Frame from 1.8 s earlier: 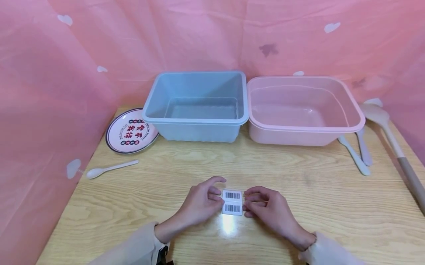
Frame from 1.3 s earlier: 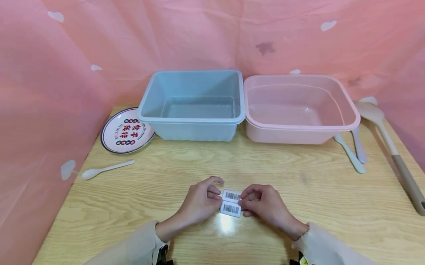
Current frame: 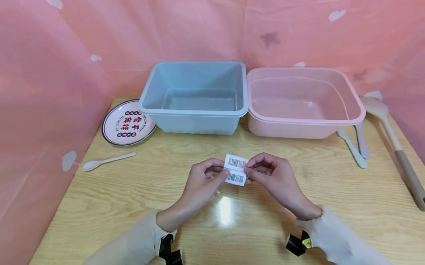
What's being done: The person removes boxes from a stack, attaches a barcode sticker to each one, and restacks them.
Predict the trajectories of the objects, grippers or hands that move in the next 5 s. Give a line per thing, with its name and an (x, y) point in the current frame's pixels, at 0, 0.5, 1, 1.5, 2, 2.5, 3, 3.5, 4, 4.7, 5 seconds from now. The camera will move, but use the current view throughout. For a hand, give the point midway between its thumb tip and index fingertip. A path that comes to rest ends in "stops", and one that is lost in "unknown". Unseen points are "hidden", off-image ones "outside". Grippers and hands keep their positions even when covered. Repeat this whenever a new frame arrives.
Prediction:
white barcode sticker: (236, 163) (236, 159) (231, 162) (233, 170) (235, 173) (238, 173) (241, 171) (241, 167) (244, 165) (250, 162) (249, 164)
white barcode sticker: (236, 177) (235, 174) (234, 180) (237, 183) (239, 187) (241, 186) (240, 187) (237, 186) (234, 188) (229, 194) (229, 196)
pale blue sticker backing sheet: (236, 170) (235, 166) (233, 173) (236, 178) (237, 181) (239, 182) (239, 181) (237, 180) (235, 180) (228, 189) (228, 190)
left hand: (237, 171) (235, 166) (238, 171) (241, 174) (244, 176) (245, 178) (242, 178) (239, 178) (236, 180) (232, 186) (231, 189)
right hand: (254, 170) (253, 163) (239, 169) (242, 174) (244, 176) (248, 173) (253, 169) (253, 163) (258, 161) (264, 157) (264, 158)

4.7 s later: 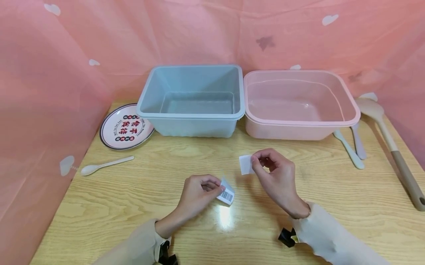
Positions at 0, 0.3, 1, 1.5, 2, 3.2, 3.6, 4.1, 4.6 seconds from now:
white barcode sticker: (246, 164) (246, 165) (242, 169) (242, 171) (237, 162) (227, 159) (212, 154) (196, 139) (191, 131)
left hand: (230, 188) (228, 191) (244, 184) (247, 172) (243, 166) (225, 162) (211, 154) (196, 139) (193, 132)
right hand: (261, 159) (260, 160) (256, 162) (255, 165) (245, 166) (244, 162) (228, 157) (211, 142) (206, 133)

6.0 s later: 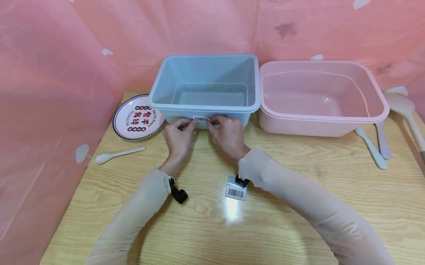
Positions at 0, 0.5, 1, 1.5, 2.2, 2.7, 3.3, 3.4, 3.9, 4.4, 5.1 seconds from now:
white barcode sticker: (236, 193) (236, 193) (236, 193) (236, 193) (236, 193) (236, 193) (238, 195) (238, 195) (241, 192) (245, 185) (246, 182)
pale blue sticker backing sheet: (235, 188) (235, 188) (235, 188) (235, 188) (235, 188) (235, 188) (239, 190) (238, 189) (242, 188) (246, 182) (249, 179)
left hand: (201, 119) (206, 124) (208, 127) (213, 129) (229, 162) (234, 188) (239, 191) (240, 192) (244, 189) (248, 182) (253, 181)
right hand: (216, 121) (210, 126) (211, 128) (222, 134) (248, 168) (260, 191) (254, 195) (254, 195) (257, 192) (265, 186) (258, 182)

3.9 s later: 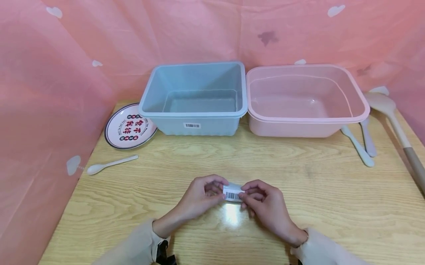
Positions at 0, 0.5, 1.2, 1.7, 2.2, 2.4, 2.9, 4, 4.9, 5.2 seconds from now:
white barcode sticker: (233, 195) (236, 188) (235, 185) (236, 185) (235, 189) (233, 191) (234, 195) (237, 195) (240, 197) (244, 189)
pale blue sticker backing sheet: (233, 191) (237, 184) (238, 181) (241, 178) (237, 181) (235, 182) (232, 182) (223, 184) (219, 178) (219, 178)
left hand: (234, 192) (238, 184) (242, 183) (244, 184) (240, 182) (237, 180) (232, 177) (224, 182) (243, 198) (241, 191)
right hand: (248, 194) (254, 187) (245, 183) (247, 184) (247, 190) (246, 194) (248, 198) (251, 201) (253, 198) (258, 191)

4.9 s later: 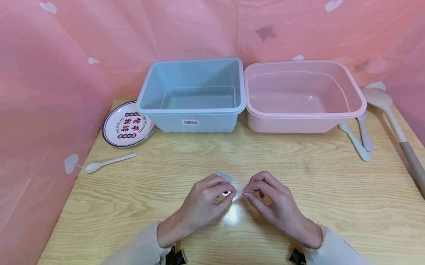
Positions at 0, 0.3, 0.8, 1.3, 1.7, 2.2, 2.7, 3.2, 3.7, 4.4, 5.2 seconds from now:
white barcode sticker: (239, 193) (243, 185) (242, 175) (254, 169) (267, 161) (289, 145) (296, 132) (295, 126) (294, 124) stops
left hand: (241, 194) (240, 188) (239, 178) (251, 169) (265, 161) (288, 144) (297, 131) (296, 127) (295, 125) (295, 126) (299, 132)
right hand: (252, 194) (256, 187) (262, 179) (273, 176) (285, 170) (307, 152) (313, 136) (311, 129) (310, 126) (310, 129) (303, 131)

